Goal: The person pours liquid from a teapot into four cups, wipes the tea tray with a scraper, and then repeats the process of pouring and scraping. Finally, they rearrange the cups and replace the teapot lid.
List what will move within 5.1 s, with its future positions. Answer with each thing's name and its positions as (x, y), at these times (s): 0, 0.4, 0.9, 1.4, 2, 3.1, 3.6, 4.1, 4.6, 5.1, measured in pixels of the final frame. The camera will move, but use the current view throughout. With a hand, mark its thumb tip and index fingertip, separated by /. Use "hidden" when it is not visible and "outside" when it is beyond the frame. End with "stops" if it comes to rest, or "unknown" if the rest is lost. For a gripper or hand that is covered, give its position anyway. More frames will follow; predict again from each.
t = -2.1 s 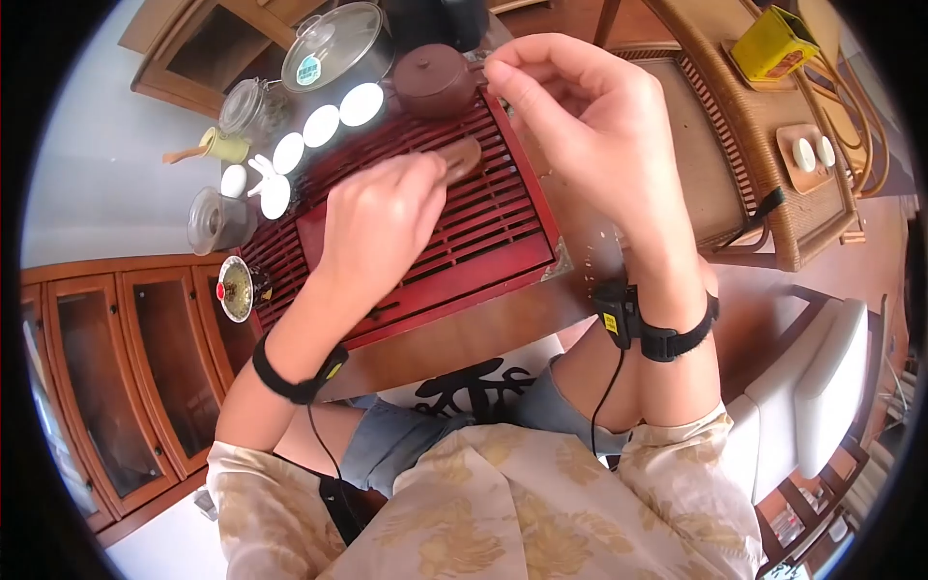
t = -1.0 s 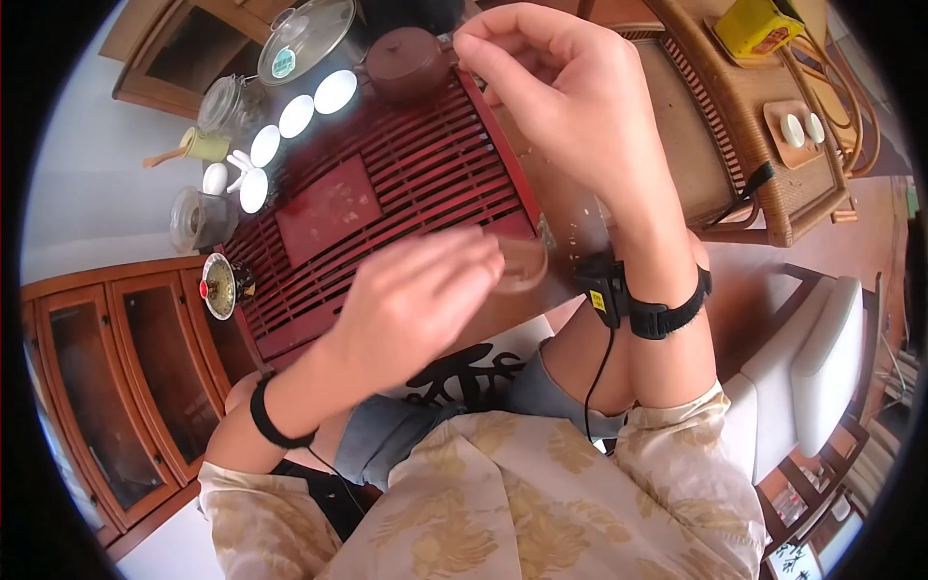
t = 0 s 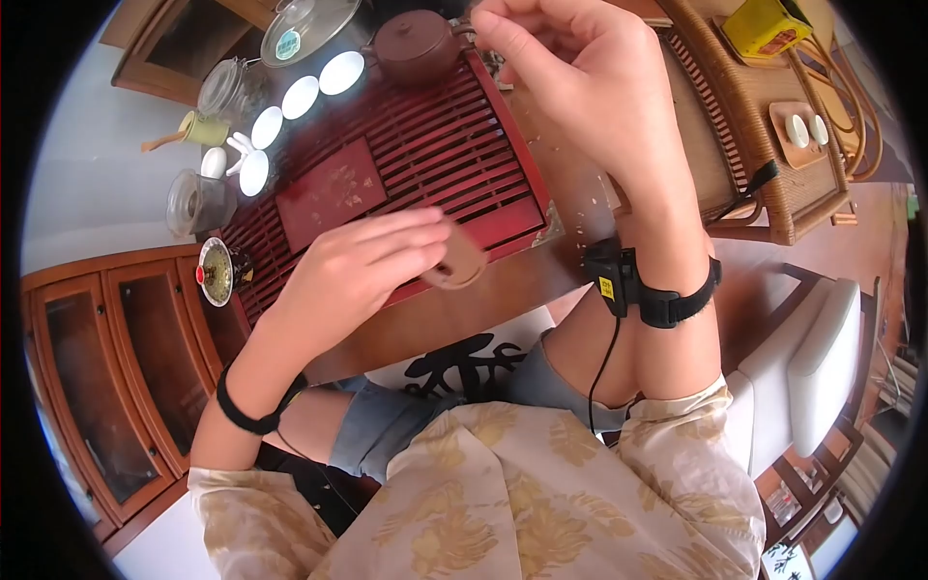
brown tea tray scraper: (455, 257) (345, 317) (500, 279) (301, 361) (250, 341) (318, 349) (310, 336) (272, 313) (274, 296) (291, 265)
left hand: (415, 264)/(428, 249) (320, 326)/(331, 311) (452, 292)/(488, 269) (279, 375)/(290, 362) (246, 365)/(239, 346) (302, 371)/(294, 346) (294, 360)/(286, 336) (270, 345)/(263, 319) (279, 328)/(271, 304) (294, 301)/(290, 275)
right hand: (482, 22)/(484, 22) (474, 23)/(475, 26) (481, 24)/(476, 27) (472, 39)/(470, 31) (465, 51)/(468, 43) (466, 55)/(467, 43) (458, 54)/(459, 44) (454, 56)/(459, 46) (450, 60)/(454, 50) (451, 61)/(454, 51)

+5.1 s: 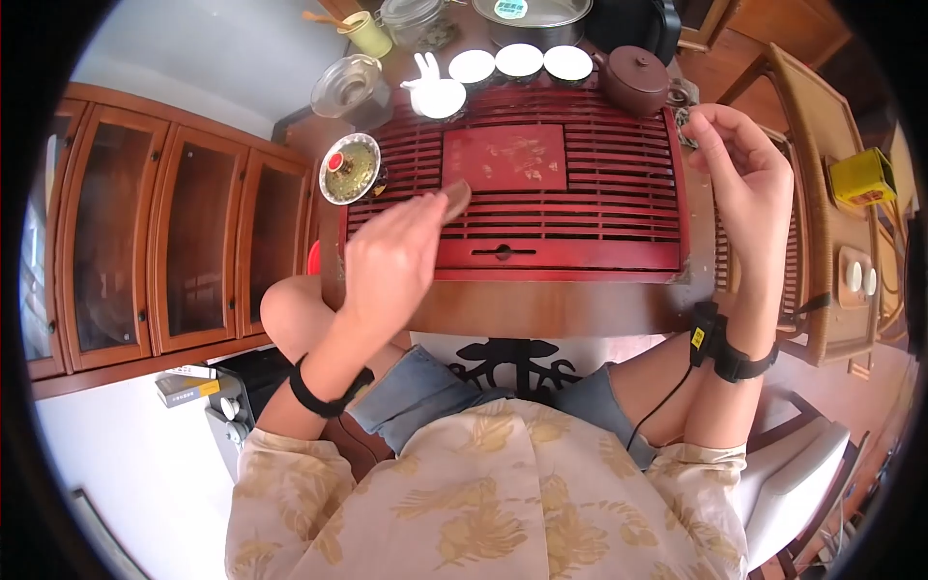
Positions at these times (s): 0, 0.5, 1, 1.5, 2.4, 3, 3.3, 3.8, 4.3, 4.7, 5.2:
brown tea tray scraper: (454, 200) (509, 227) (522, 186) (562, 150) (535, 129) (541, 177) (518, 164) (485, 152) (504, 187) (550, 185) (538, 147)
left hand: (437, 235)/(449, 209) (480, 250)/(491, 222) (491, 204)/(501, 179) (536, 166)/(545, 143) (514, 148)/(522, 129) (508, 194)/(520, 170) (482, 185)/(498, 159) (457, 177)/(469, 151) (473, 202)/(486, 176) (512, 198)/(525, 174) (507, 165)/(518, 143)

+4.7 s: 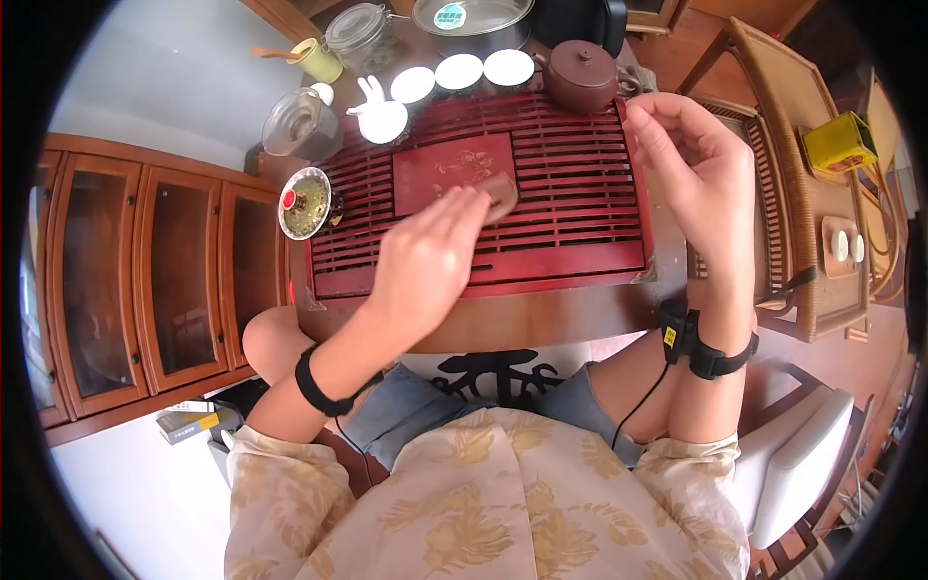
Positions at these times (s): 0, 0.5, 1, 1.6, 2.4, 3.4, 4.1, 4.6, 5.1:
brown tea tray scraper: (497, 197) (483, 160) (512, 192) (524, 179) (498, 140) (512, 154) (417, 184) stops
left hand: (460, 216)/(471, 190) (452, 183)/(462, 159) (469, 207)/(486, 182) (488, 190)/(503, 167) (466, 158)/(475, 137) (469, 340)/(474, 315) (457, 366)/(468, 341) stops
right hand: (634, 119)/(631, 109) (632, 118)/(631, 108) (630, 118)/(629, 109) (632, 120)/(628, 109) (634, 119)/(631, 109) (513, 163)/(506, 99) (415, 180)/(423, 150) (413, 181)/(428, 158) (416, 179)/(432, 158)

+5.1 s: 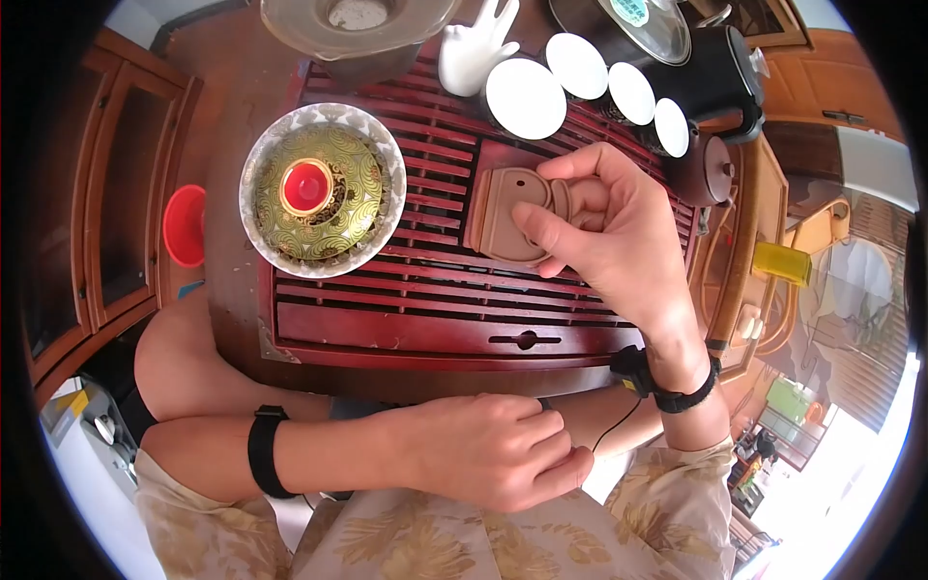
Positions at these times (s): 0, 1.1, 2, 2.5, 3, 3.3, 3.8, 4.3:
brown tea tray scraper: (518, 215) (572, 233) (630, 253) (677, 270) (548, 200) (527, 186) (522, 184) (540, 187)
left hand: (544, 459)/(569, 449) (541, 462)/(572, 450) (534, 457)/(566, 449) (531, 464)/(565, 458) (530, 471)/(568, 464) stops
right hand: (523, 210)/(542, 179) (579, 230)/(594, 205) (637, 248)/(649, 228) (681, 269)/(693, 244) (563, 196)/(583, 166) (537, 177)/(578, 164) (533, 176)/(576, 166) (549, 179)/(592, 171)

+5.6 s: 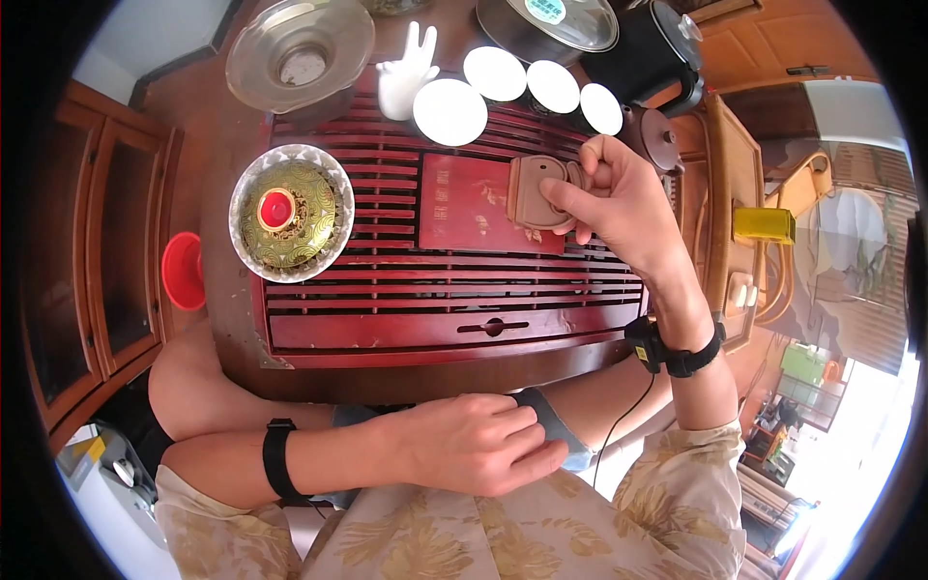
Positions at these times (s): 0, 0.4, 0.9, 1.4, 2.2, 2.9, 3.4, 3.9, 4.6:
brown tea tray scraper: (541, 193) (588, 203) (617, 230) (674, 211) (643, 203) (614, 216) (585, 226) (460, 191) (449, 186)
left hand: (516, 453)/(551, 440) (514, 453)/(550, 442) (517, 457)/(544, 451) (520, 440)/(552, 436) (532, 428)/(557, 416) (527, 432)/(558, 419) (521, 449)/(553, 440) (514, 456)/(548, 448) (518, 460)/(549, 449)
right hand: (549, 184)/(586, 180) (593, 193)/(629, 194) (624, 217)/(652, 220) (686, 221)/(694, 197) (656, 219)/(669, 202) (645, 231)/(649, 225) (611, 255)/(605, 242) (512, 234)/(472, 205) (499, 237)/(460, 202)

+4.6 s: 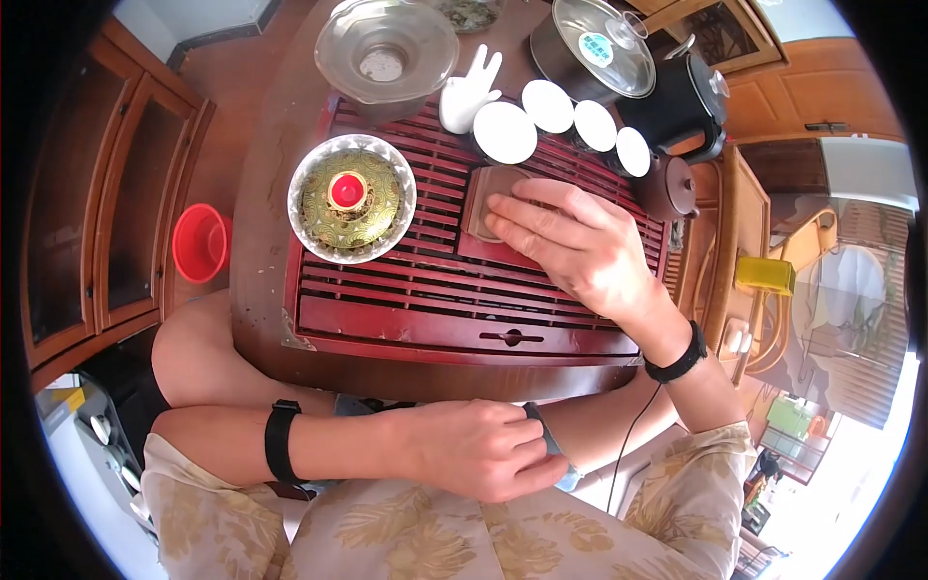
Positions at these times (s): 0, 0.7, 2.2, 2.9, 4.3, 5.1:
brown tea tray scraper: (496, 202) (514, 210) (607, 245) (525, 209) (616, 243) (493, 233)
right hand: (533, 254)/(505, 217) (547, 260)/(520, 223) (629, 287)/(612, 256) (560, 256)/(530, 222) (631, 278)/(619, 255) (525, 285)/(495, 250)

